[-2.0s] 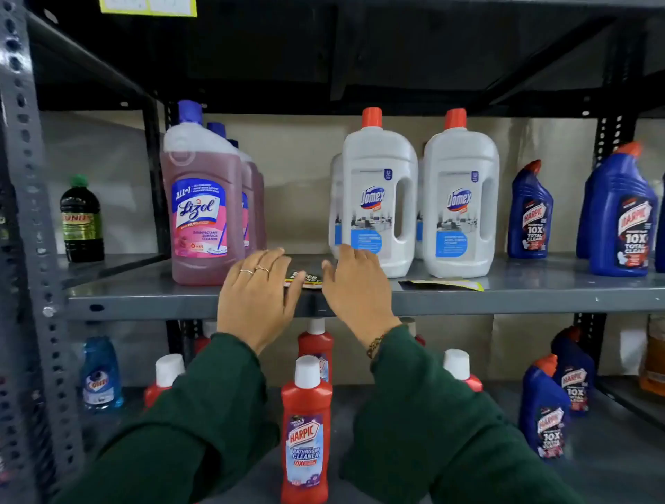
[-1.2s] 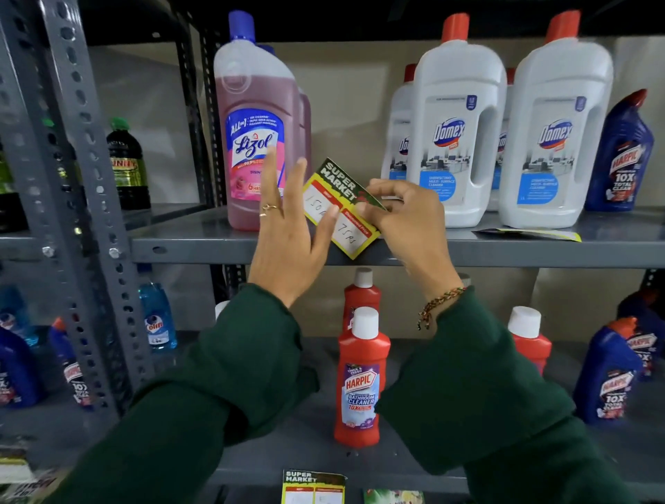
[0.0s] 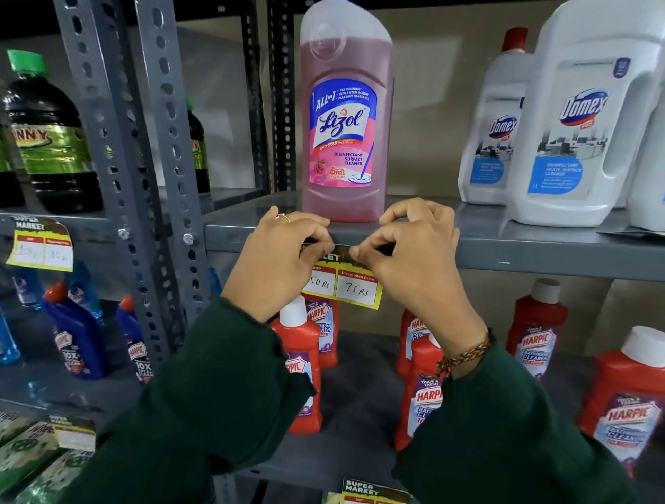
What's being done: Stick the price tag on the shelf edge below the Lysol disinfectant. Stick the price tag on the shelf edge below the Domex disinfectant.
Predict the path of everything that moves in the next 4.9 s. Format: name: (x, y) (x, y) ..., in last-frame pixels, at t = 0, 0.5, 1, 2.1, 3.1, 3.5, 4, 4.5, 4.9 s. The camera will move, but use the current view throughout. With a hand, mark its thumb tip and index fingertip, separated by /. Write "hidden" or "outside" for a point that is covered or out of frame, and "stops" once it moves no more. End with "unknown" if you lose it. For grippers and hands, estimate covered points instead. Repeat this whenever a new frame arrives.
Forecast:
yellow price tag marked 75 Rs: (341, 276) (343, 266) (345, 269) (303, 262) stops
yellow price tag marked 200/160 Rs: (642, 234) (642, 234) (642, 234) (642, 234) (646, 251) (640, 293) (602, 293) (591, 284) (595, 286)
left hand: (324, 241)/(326, 245) (322, 231)/(319, 235) (330, 227)/(333, 224) (437, 187)/(424, 175) outside/(664, 193) outside outside outside outside
right hand: (354, 243)/(361, 249) (354, 228)/(368, 221) (349, 225)/(363, 221) (515, 185)/(493, 180) outside outside outside outside outside

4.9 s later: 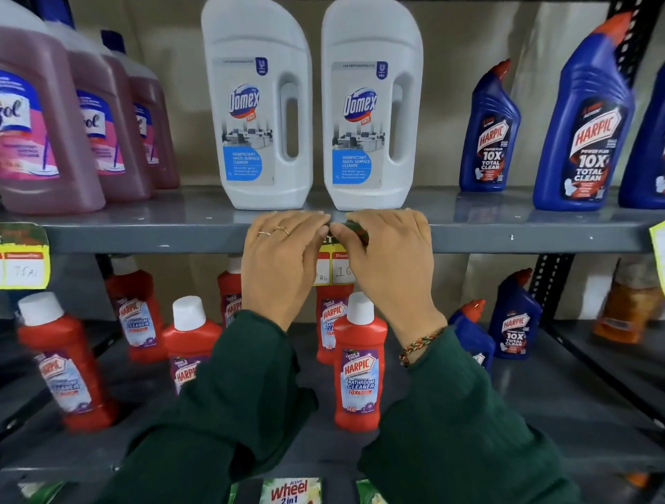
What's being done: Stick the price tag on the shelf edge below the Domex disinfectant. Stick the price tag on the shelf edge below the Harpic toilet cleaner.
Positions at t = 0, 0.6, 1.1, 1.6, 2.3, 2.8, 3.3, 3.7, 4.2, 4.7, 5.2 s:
yellow price tag marked 200/160 Rs: (334, 260) (340, 252) (341, 253) (285, 256) stops
yellow price tag marked 120/100 Rs: (659, 253) (659, 253) (659, 253) outside outside outside outside outside outside outside outside
left hand: (318, 226)/(321, 217) (302, 233)/(317, 217) (325, 210)/(325, 192) (593, 221)/(579, 214) (620, 220)/(597, 214) outside (640, 252)/(624, 253) (635, 247)/(627, 248) (643, 234)/(631, 230) (660, 219)/(622, 224) (620, 225)/(629, 212)
right hand: (338, 225)/(351, 229) (360, 237)/(356, 219) (370, 225)/(364, 198) (660, 226)/outside outside outside outside outside outside outside/(663, 214) outside

